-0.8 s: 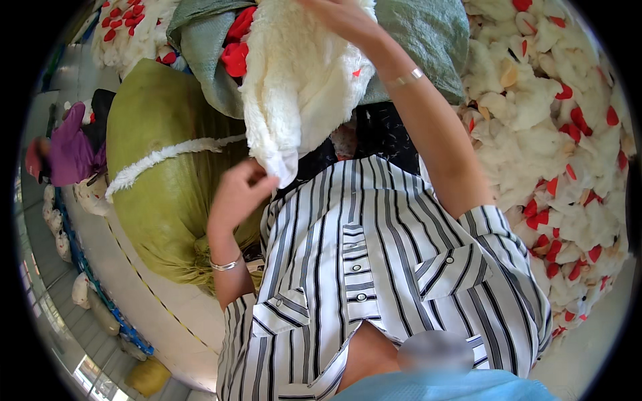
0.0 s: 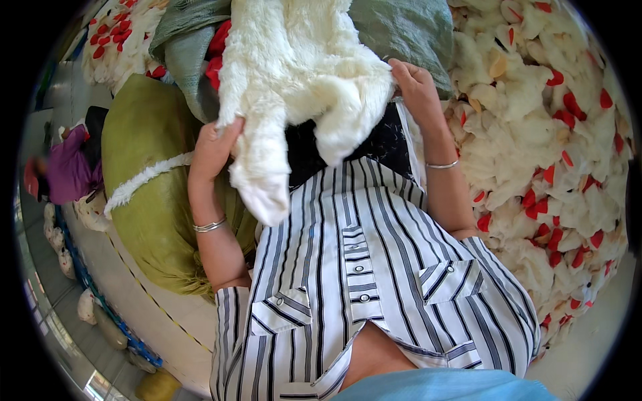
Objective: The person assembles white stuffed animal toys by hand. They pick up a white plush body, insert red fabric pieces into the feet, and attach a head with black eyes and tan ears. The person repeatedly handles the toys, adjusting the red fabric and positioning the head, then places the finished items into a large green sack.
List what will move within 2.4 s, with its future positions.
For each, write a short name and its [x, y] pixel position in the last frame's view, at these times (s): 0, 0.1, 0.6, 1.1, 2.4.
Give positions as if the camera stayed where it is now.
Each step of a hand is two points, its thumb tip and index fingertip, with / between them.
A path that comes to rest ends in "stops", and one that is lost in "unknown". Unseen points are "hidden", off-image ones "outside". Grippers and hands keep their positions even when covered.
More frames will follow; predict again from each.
white plush toy skin with red trim: [296, 70] [303, 69] [302, 128] hidden hidden
white plush toy skin with red trim and tan ears: [217, 55] [217, 55] [225, 41] [279, 58] [325, 136]
left hand: [240, 118]/[244, 120] [236, 105]/[240, 105] [228, 61]/[238, 58] [272, 75]/[249, 42] [332, 224]/[312, 209]
right hand: [393, 62]/[383, 75] [389, 51]/[382, 63] [356, 125]/[355, 112] [435, 49]/[426, 45] [323, 122]/[317, 74]

